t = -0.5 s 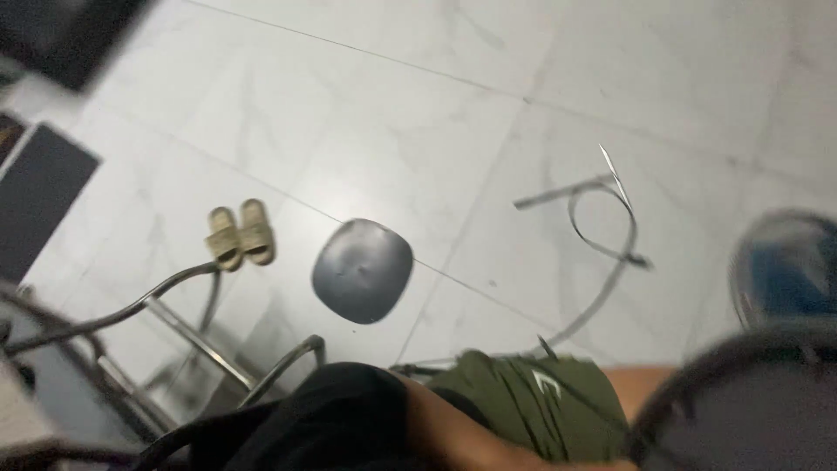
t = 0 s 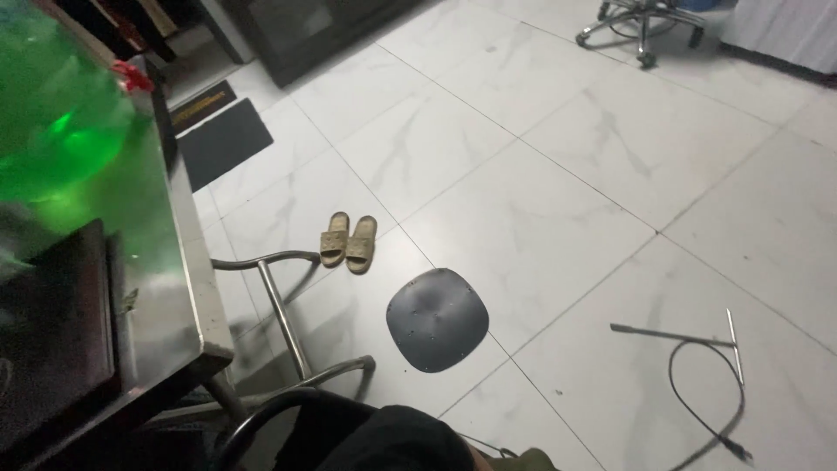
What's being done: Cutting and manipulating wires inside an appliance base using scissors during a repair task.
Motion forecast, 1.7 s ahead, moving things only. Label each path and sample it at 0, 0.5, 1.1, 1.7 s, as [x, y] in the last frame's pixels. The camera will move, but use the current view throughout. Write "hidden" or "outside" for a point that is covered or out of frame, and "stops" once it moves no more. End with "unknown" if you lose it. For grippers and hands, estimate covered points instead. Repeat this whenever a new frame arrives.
black push-button switch assembly with wires: hidden [639, 469] [551, 399] [585, 412]

